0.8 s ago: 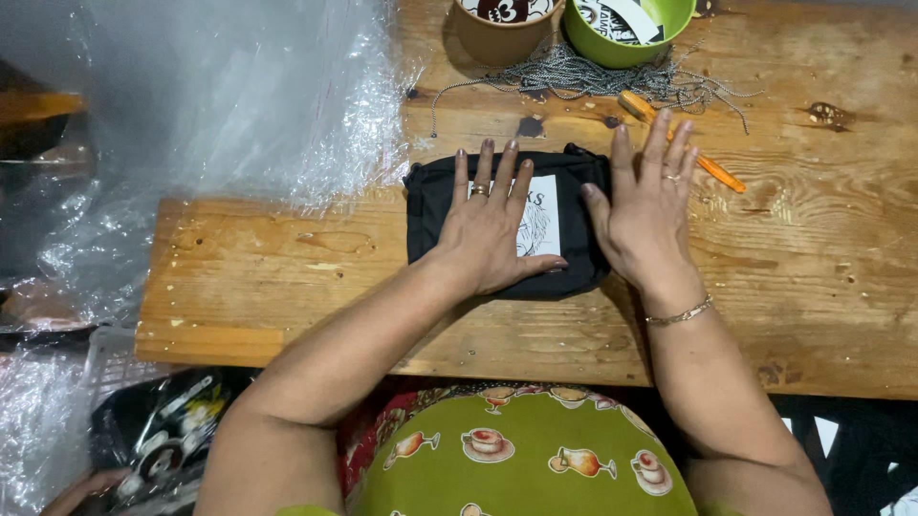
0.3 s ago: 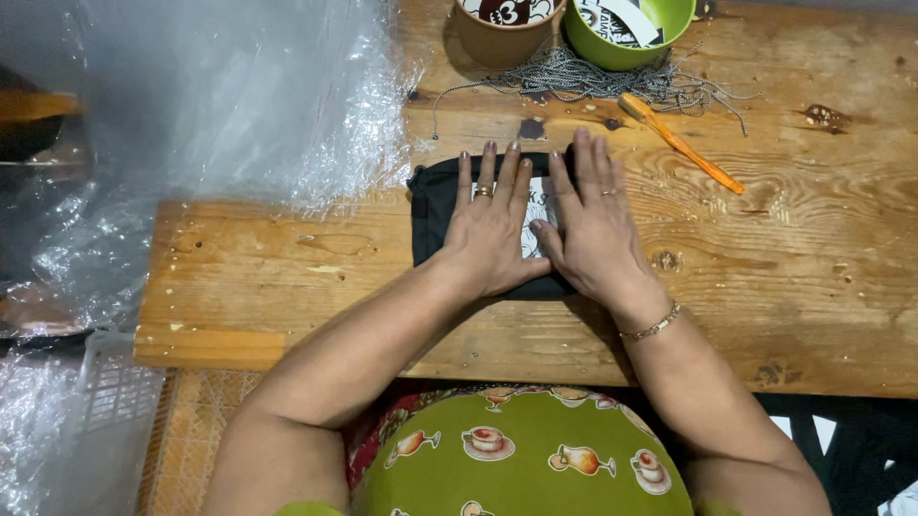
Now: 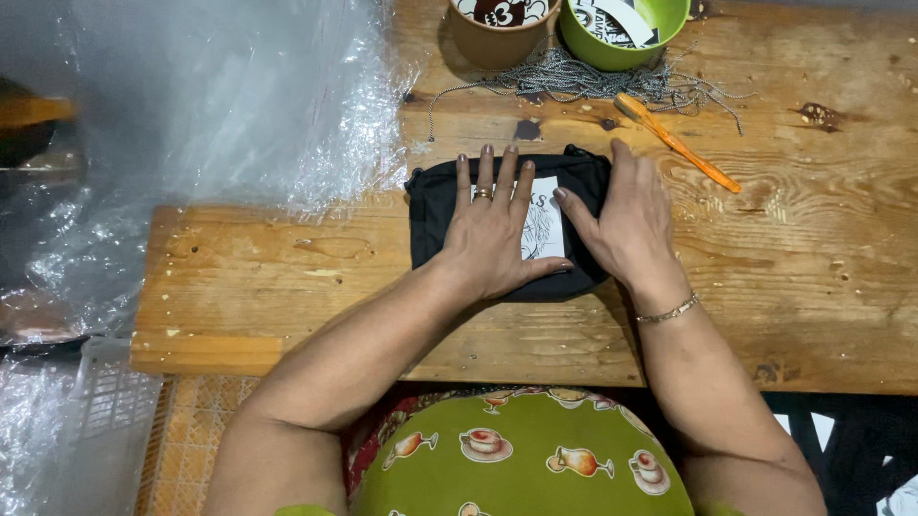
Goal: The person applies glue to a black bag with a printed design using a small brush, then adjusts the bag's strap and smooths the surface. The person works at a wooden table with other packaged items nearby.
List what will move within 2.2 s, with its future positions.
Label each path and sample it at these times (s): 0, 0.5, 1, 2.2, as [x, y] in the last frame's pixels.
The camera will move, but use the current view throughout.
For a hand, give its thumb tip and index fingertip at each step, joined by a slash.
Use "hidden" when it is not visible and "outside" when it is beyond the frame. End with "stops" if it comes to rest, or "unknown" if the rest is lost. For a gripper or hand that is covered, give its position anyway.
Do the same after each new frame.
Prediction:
left hand: [568, 267]/[527, 167] [549, 293]/[518, 163] [537, 290]/[512, 158] [558, 253]/[515, 152]
right hand: [557, 194]/[614, 138] [563, 203]/[600, 154] [530, 270]/[582, 148] [547, 177]/[571, 119]

